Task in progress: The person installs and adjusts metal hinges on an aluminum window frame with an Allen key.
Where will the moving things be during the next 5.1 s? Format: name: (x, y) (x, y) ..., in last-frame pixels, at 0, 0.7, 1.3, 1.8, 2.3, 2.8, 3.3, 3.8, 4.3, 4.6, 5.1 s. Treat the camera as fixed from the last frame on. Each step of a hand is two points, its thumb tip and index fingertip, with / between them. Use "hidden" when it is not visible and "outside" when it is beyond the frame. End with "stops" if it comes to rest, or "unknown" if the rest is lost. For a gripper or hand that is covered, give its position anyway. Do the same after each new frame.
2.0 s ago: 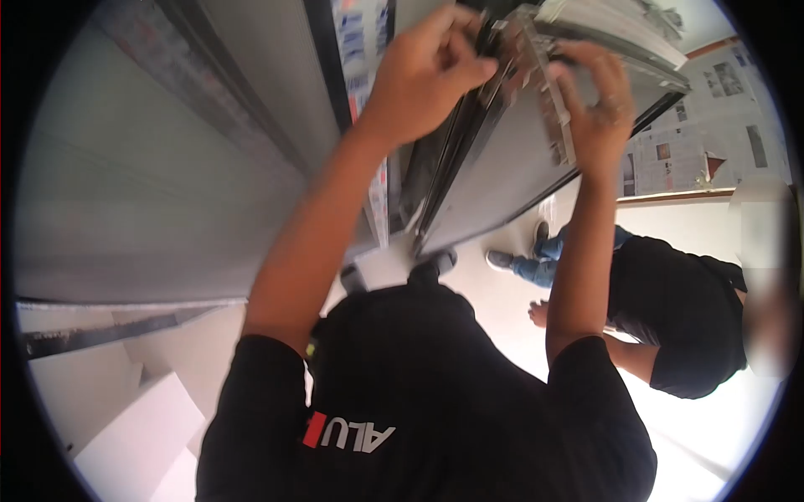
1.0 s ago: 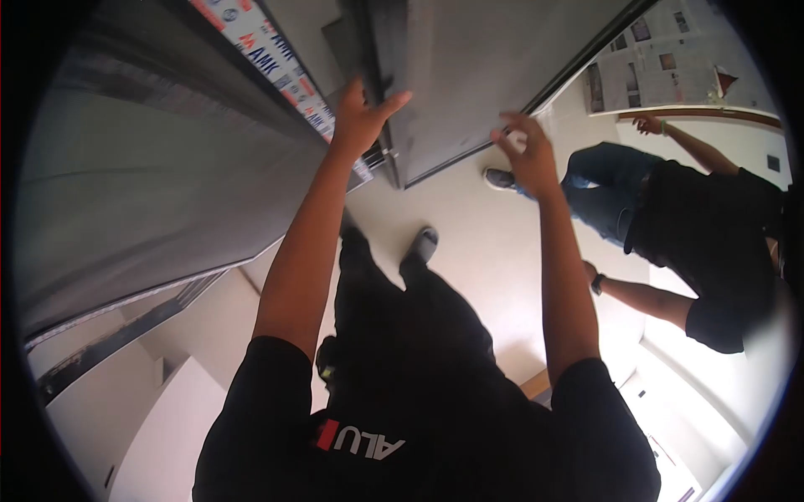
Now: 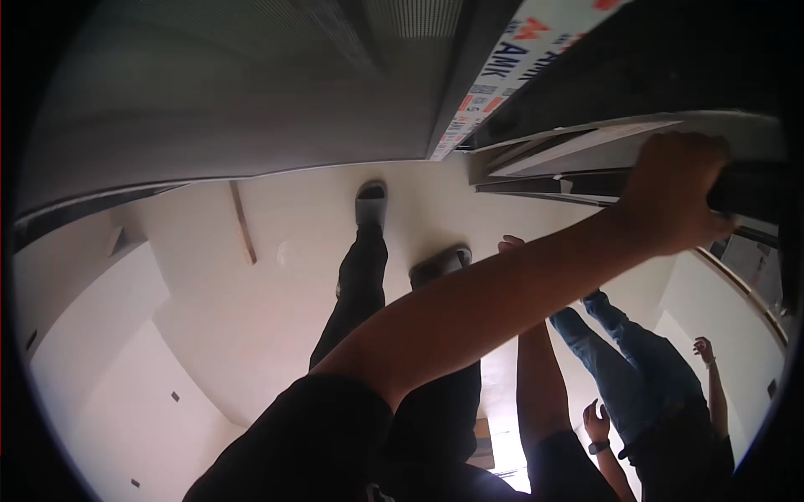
left hand: (720, 222)/(714, 176) (261, 113)/(221, 130) (212, 119)/(180, 134) (217, 117)/(182, 127) (242, 92)/(201, 104) (298, 78)/(252, 74) (329, 70)/(289, 52) (331, 71)/(292, 52) (318, 76)/(275, 58) (293, 99)/(246, 92) (274, 134)/(228, 118)
right hand: (496, 243)/(503, 234) (451, 140)/(461, 116) (411, 137)/(418, 107) (486, 63)/(492, 55) (491, 104)/(493, 95) (492, 129)/(491, 124) (462, 80)/(460, 78) (455, 70)/(453, 69) (453, 63)/(452, 64) (462, 54)/(461, 56) (463, 128)/(477, 117)

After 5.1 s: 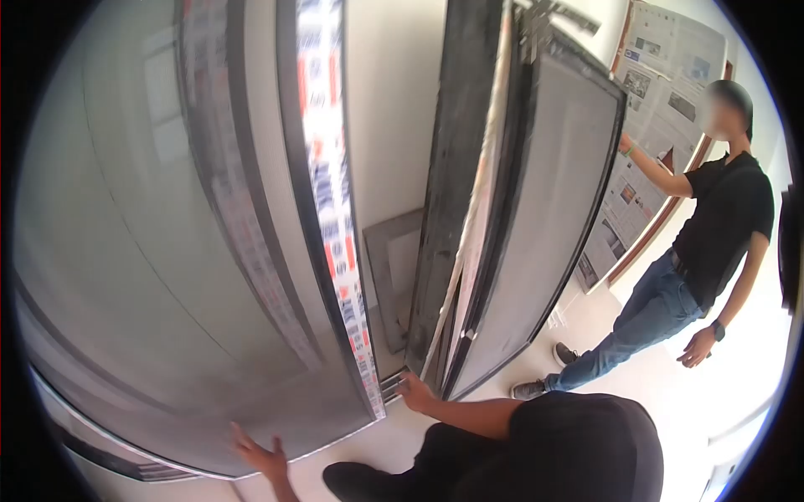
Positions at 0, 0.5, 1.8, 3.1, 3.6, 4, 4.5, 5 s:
small Allen key: hidden (486, 239) (512, 14) (527, 18) hidden hidden hidden hidden
left hand: (275, 437)/(235, 424) (480, 268)/(466, 270) (506, 20)/(502, 14) (529, 24)/(524, 17) (524, 29)/(530, 13) (526, 34)/(530, 11) (555, 37)/(546, 19) (533, 23)/(544, 54)
right hand: (397, 388)/(401, 377) (506, 261)/(486, 255) (572, 37)/(570, 19) (567, 37)/(553, 12) stops

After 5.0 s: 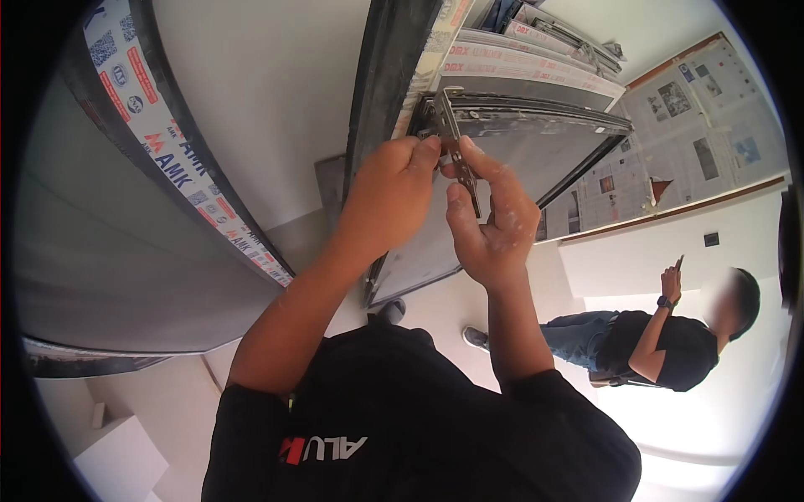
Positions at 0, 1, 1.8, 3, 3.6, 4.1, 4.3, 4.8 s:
silver folding metal hinge: (450, 136) (475, 123) (477, 172) (489, 370) (470, 464) outside outside outside
left hand: (435, 138)/(435, 172) (439, 145)/(424, 142) (457, 196)/(444, 212) (485, 361)/(465, 369) (456, 423)/(453, 425) (490, 493)/(491, 490) outside outside
right hand: (454, 189)/(463, 145) (483, 174)/(490, 131) (503, 210)/(504, 185) (484, 374)/(486, 370) (464, 466)/(465, 462) outside outside outside

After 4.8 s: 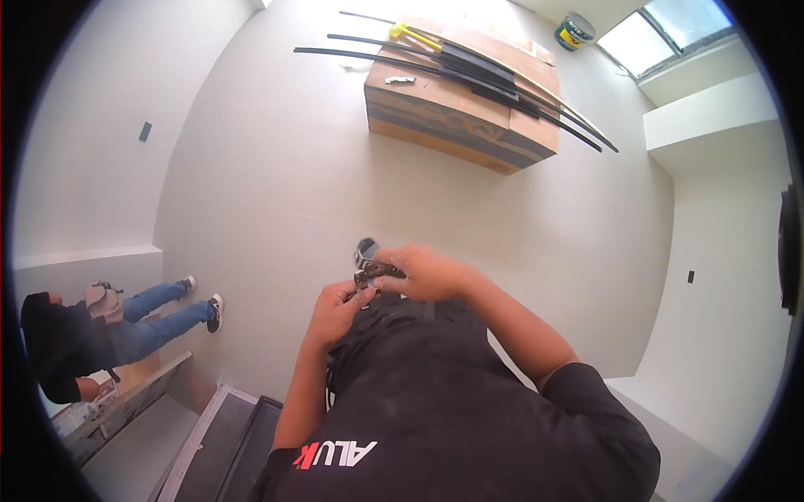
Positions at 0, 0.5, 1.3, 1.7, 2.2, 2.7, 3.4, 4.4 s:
silver folding metal hinge: (373, 272) (331, 243) (375, 397) (371, 501) outside outside outside outside
left hand: (372, 289)/(379, 289) (341, 253)/(350, 256) (392, 400)/(392, 389) (382, 501)/(380, 495) outside outside outside outside
right hand: (382, 288)/(385, 272) (413, 104)/(412, 92) (314, 205)/(298, 182) (315, 433)/(306, 426) outside outside outside outside

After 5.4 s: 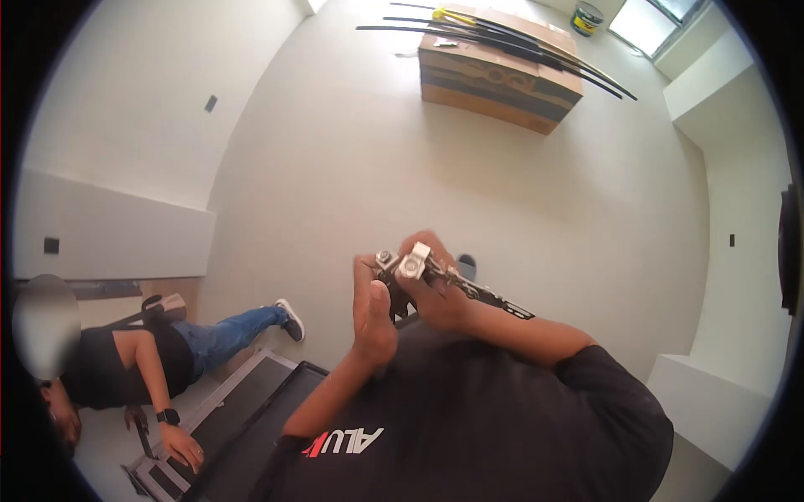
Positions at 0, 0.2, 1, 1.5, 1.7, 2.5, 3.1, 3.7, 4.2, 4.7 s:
second silver folding metal hinge: (425, 270) (506, 68) (468, 30) (474, 36) (473, 29) (611, 357) outside outside outside outside
left hand: (377, 287)/(389, 273) (437, 125)/(451, 130) (388, 136)/(393, 152) (520, 158)/(526, 160) (535, 150)/(537, 152) (586, 357)/(578, 351) (487, 486)/(485, 481) (521, 483)/(523, 479) (486, 482)/(488, 481) outside
right hand: (389, 274)/(396, 265) (460, 124)/(464, 128) (478, 44)/(481, 42) (485, 42)/(482, 40) (477, 44)/(475, 44) (556, 317)/(549, 313) (333, 465)/(330, 465) outside outside outside

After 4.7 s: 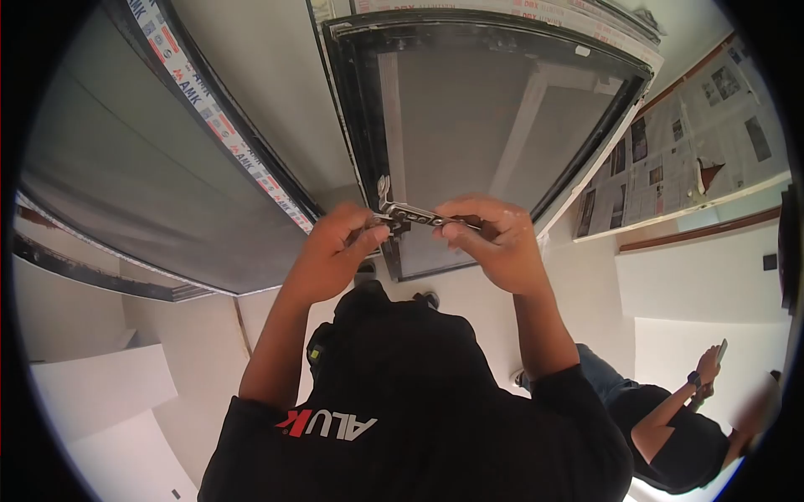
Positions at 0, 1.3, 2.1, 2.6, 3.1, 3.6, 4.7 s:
second silver folding metal hinge: (402, 216) (460, 182) (464, 220) (356, 192) (346, 90) (323, 41) (331, 58)
left hand: (387, 240)/(381, 225) (437, 185)/(479, 206) (436, 239)/(455, 259) (391, 209)/(373, 165) (328, 112)/(321, 97) (331, 80)/(332, 57) (349, 66)/(336, 51)
right hand: (444, 229)/(439, 215) (476, 263)/(491, 242) (523, 198)/(528, 156) (413, 189)/(404, 183) (340, 141)/(351, 108) (309, 50)/(292, 23) (341, 25)/(315, 25)

